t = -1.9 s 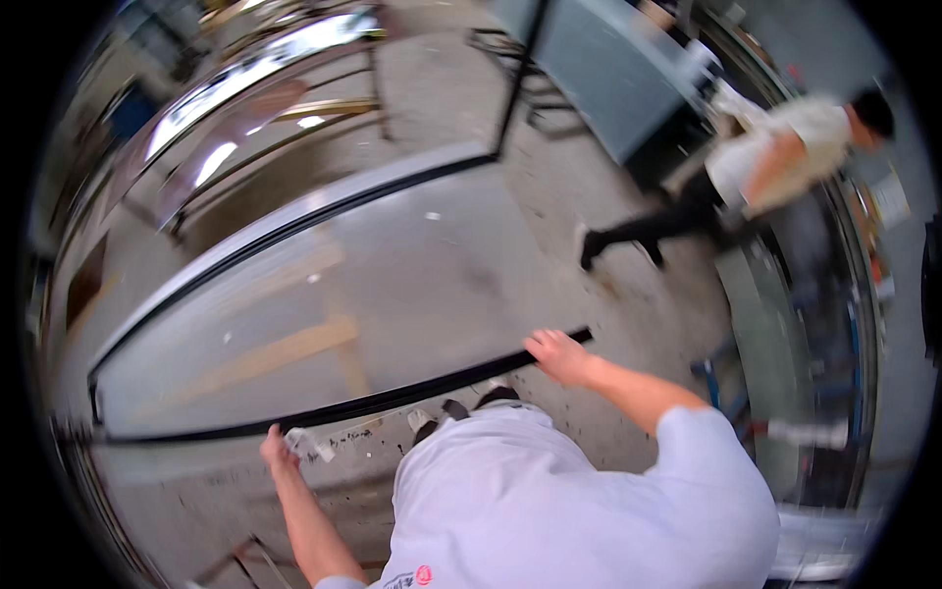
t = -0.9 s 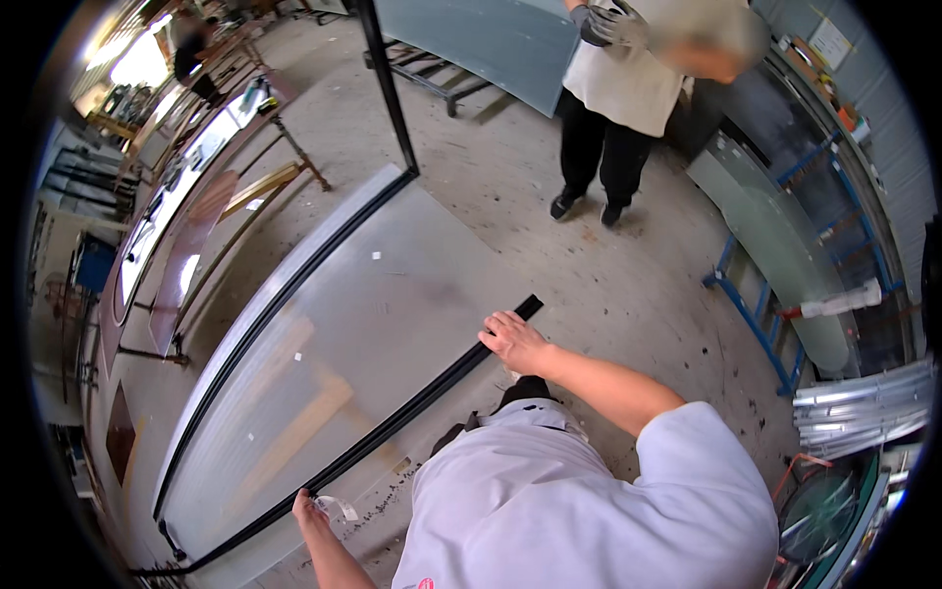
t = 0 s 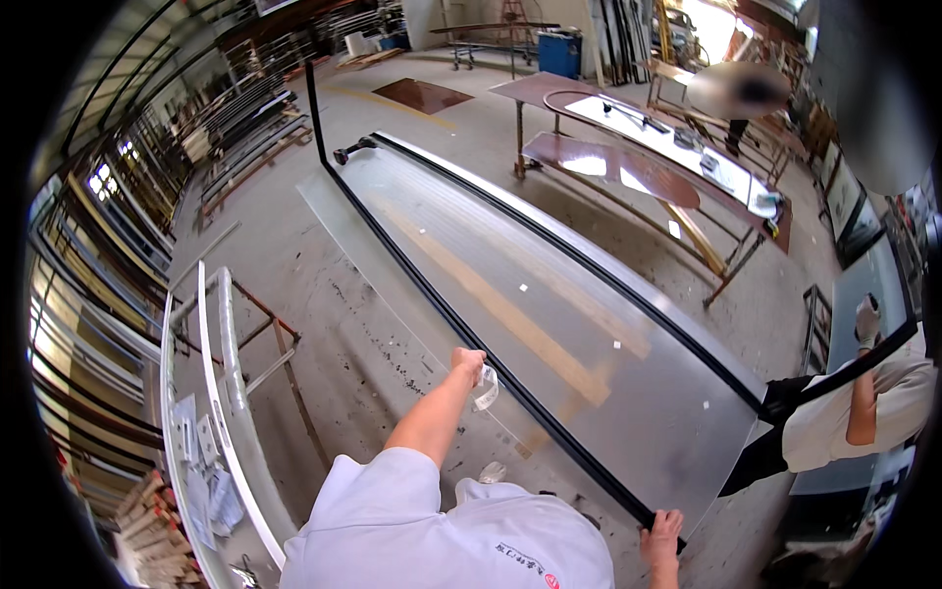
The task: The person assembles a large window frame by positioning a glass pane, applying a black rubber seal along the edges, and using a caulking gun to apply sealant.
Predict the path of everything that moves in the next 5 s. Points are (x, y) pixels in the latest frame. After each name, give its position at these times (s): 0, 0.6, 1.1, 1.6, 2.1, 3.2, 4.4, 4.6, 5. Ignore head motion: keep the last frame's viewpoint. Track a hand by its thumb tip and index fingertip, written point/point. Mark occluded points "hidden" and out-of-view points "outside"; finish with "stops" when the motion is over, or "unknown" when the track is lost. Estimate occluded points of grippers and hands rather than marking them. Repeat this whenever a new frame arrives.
black L-shaped frame profile: (459, 327) (500, 317) (483, 331) (422, 354) (429, 327) (450, 355) (457, 359) (459, 342) (470, 334)
white label strip: (489, 387) (505, 385) (503, 416) (447, 433) (484, 442) (477, 414) (468, 431) (485, 440) (498, 444)
left hand: (483, 353)/(480, 360) (507, 332)/(506, 338) (518, 374)/(516, 380) (463, 390)/(454, 395) (504, 398)/(496, 408) (491, 390)/(486, 396) (500, 399)/(495, 404) (509, 403)/(500, 408) (520, 412)/(515, 421)
right hand: (643, 533)/(657, 517) (703, 511)/(717, 503) (677, 546)/(690, 537) (637, 578)/(647, 572) (668, 559)/(675, 556) (639, 547)/(657, 543) (677, 563)/(688, 562) (680, 564)/(681, 567) (691, 544)/(706, 542)

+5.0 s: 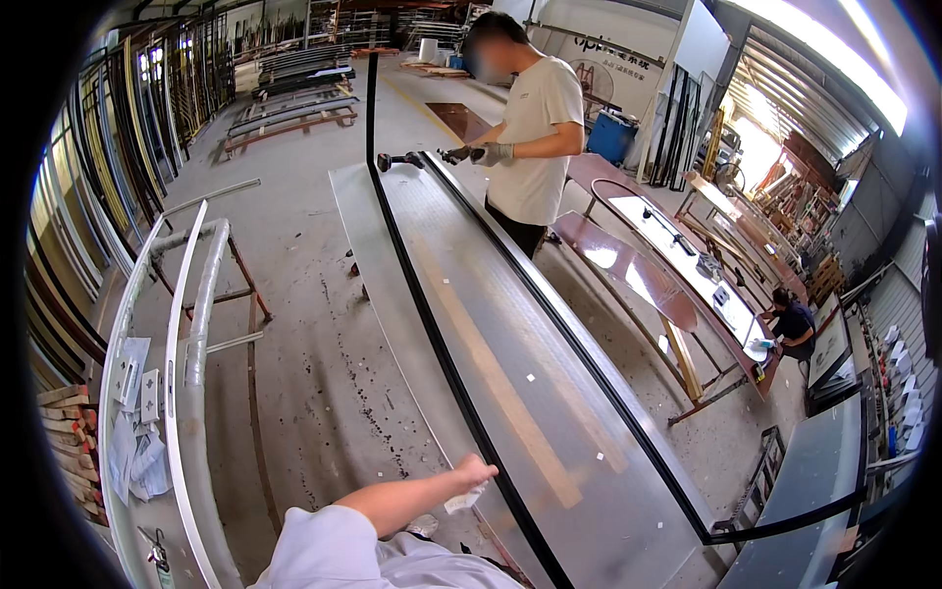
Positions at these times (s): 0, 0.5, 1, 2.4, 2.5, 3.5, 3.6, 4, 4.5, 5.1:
black L-shaped frame profile: (453, 380) (425, 348) stops
white label strip: (465, 499) hidden hidden (365, 243) (370, 242) hidden hidden hidden hidden hidden
left hand: (495, 475)/(487, 482) (380, 522)/(388, 528) (340, 469)/(350, 470) (349, 210)/(353, 206) (350, 211)/(354, 209) (355, 210)/(361, 210) (354, 212)/(359, 213) (354, 217)/(359, 218) (343, 259)/(346, 261) (348, 349)/(352, 352)
right hand: outside (536, 522)/(546, 512) (405, 447)/(411, 440) (373, 231)/(365, 237) (376, 232)/(369, 237) (343, 291)/(333, 294) (328, 299)/(316, 306) (306, 317)/(297, 328) (283, 373)/(273, 375) (300, 461)/(293, 454)

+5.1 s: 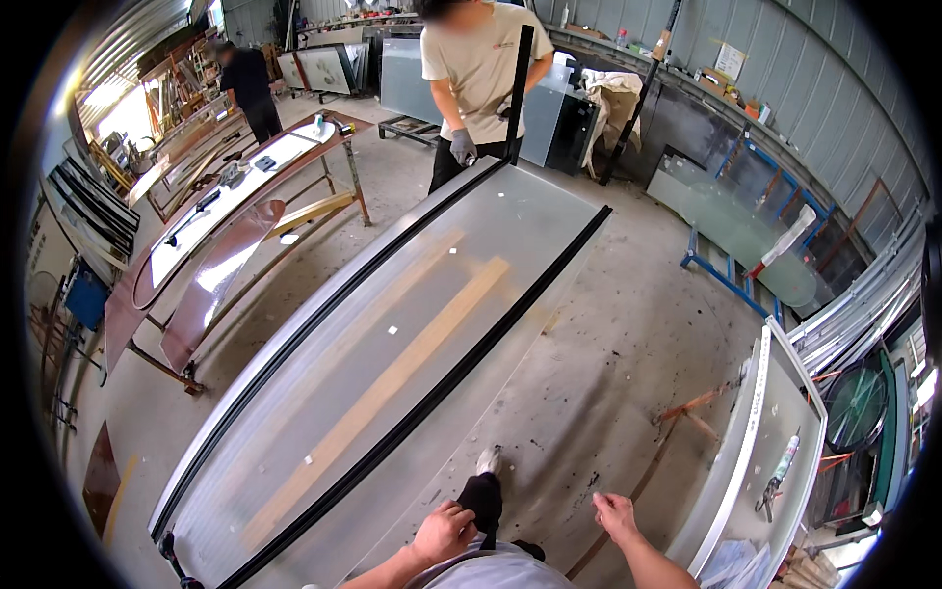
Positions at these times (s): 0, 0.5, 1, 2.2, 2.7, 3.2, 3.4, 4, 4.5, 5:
black L-shaped frame profile: (445, 389) (445, 389) (445, 389) (445, 389) (445, 389) (445, 389) (445, 389) (461, 324) (457, 343) (530, 281)
black L-shaped frame profile: (339, 296) (339, 296) (339, 296) (401, 201) (407, 198) (345, 291) (368, 283) stops
left hand: (474, 527)/(474, 521) (541, 385)/(540, 382) (507, 318)/(500, 315) (365, 314)/(356, 305) (370, 307)/(358, 297) (387, 288)/(374, 281) (406, 278)/(392, 267) (526, 361)/(509, 346) (499, 387)/(488, 377) (484, 375)/(471, 374)
right hand: (598, 498)/(595, 509) (628, 352)/(628, 354) (545, 113)/(550, 109) (503, 100)/(508, 107) (506, 104)/(509, 107) (550, 152)/(548, 147) (569, 218)/(565, 211) (583, 272)/(573, 267) (566, 274)/(565, 273) (551, 281)/(549, 278)

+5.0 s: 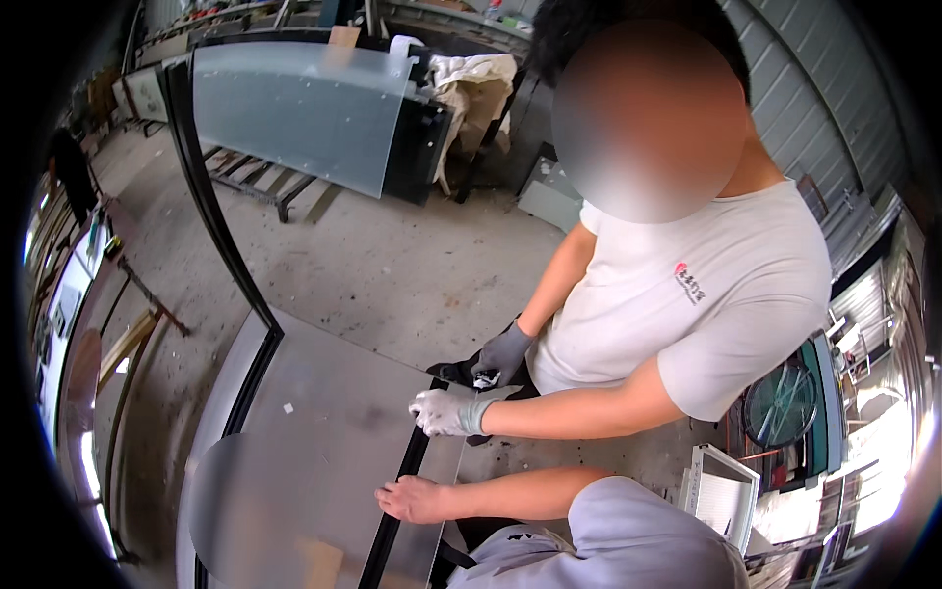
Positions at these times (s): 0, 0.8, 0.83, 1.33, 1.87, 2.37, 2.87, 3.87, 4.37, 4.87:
black L-shaped frame profile: (374, 567) outside stops
white label strip: hidden hidden hidden hidden hidden (547, 240) (486, 177) hidden hidden hidden
left hand: outside (416, 575)/(403, 569) (424, 575)/(411, 569) (501, 535)/(491, 537) (502, 488)/(495, 494) (523, 401)/(516, 408) (550, 368)/(557, 373) (407, 298)/(415, 298) (334, 291)/(340, 293) (252, 321)/(257, 321)
right hand: (402, 511)/(398, 504) (553, 536)/(541, 535) (560, 531)/(549, 532) (635, 371)/(633, 367) (608, 252)/(600, 257) (549, 242)/(541, 237) (484, 179)/(482, 181) (275, 22)/(283, 10) (124, 188)/(120, 189) (83, 379)/(86, 391)

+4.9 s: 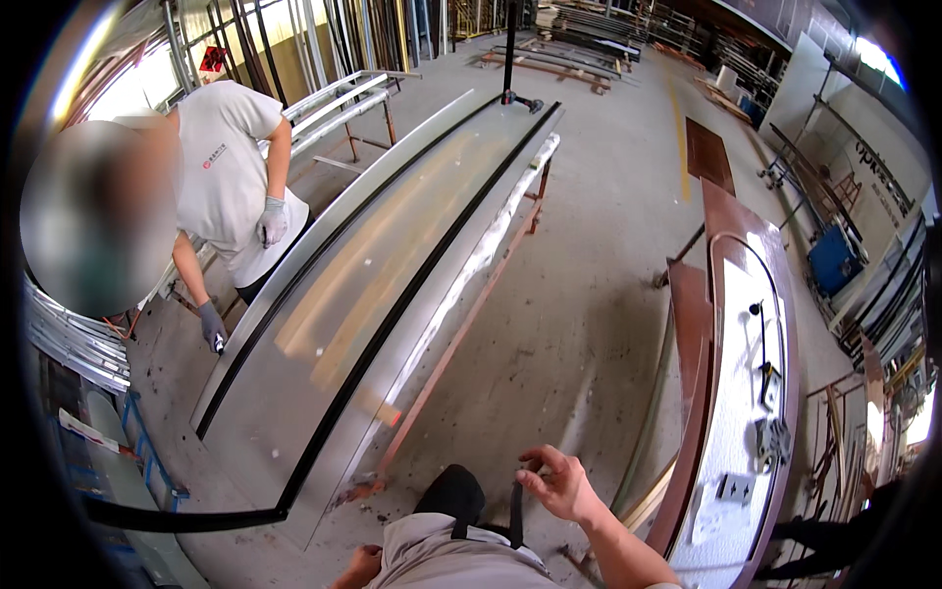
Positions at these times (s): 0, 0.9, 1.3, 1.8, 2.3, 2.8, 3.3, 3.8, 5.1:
black L-shaped frame profile: (439, 252) (439, 252) (439, 252) (439, 252) (439, 279) (424, 314) (442, 250) (509, 230) (512, 185)
left hand: (383, 555)/(384, 556) (523, 229)/(522, 230) (522, 200)/(524, 205) (518, 167)/(519, 171) (511, 184)/(518, 194) (481, 222)/(486, 227) (477, 220)/(478, 216) (482, 265)/(486, 262) (448, 209)/(461, 210)
right hand: (523, 476)/(528, 462) (647, 290)/(654, 302) (595, 135)/(592, 136) (565, 98)/(558, 93) (574, 112)/(570, 114) (580, 93)/(577, 94) (584, 100)/(582, 102) (606, 107)/(603, 110) (514, 32)/(515, 35)

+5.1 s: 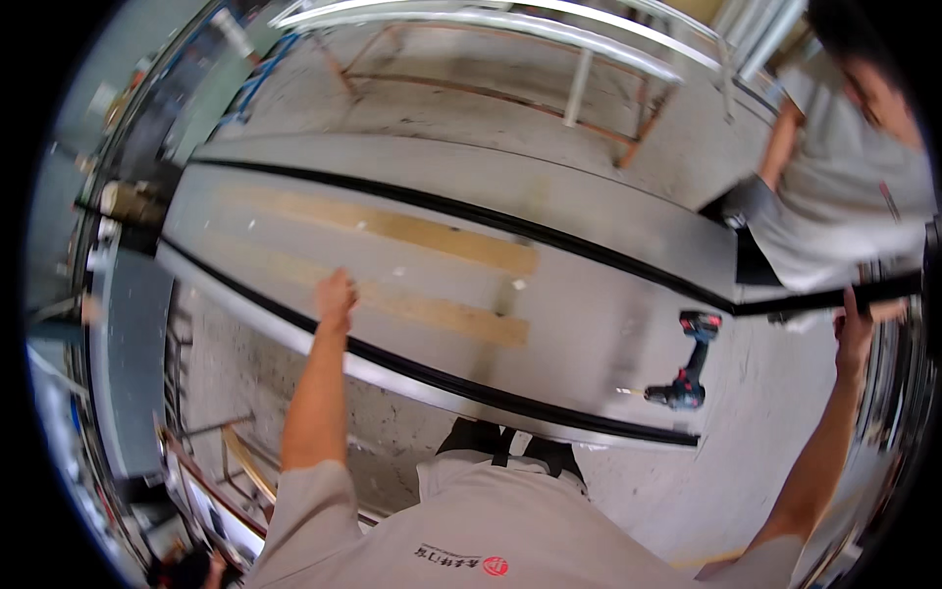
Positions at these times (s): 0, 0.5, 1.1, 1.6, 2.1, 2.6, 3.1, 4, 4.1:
black L-shaped frame profile: (427, 200) (404, 191) (421, 229) (385, 236) (391, 229) (411, 226) (398, 252) stops
left hand: (342, 268)/(346, 285) (406, 190)/(409, 203) (358, 219)/(364, 216) (318, 222)/(320, 230) (326, 212)/(324, 225) (351, 206)/(351, 217) (430, 264)/(423, 278) (485, 505)/(484, 498) (492, 508)/(490, 501)
right hand: (849, 289)/(844, 293) (870, 277)/(870, 282) (839, 319)/(846, 293) (821, 259)/(818, 261) (816, 255)/(813, 274) (794, 252)/(804, 253) (641, 453)/(635, 449) (570, 501)/(564, 484) (568, 503)/(562, 487)

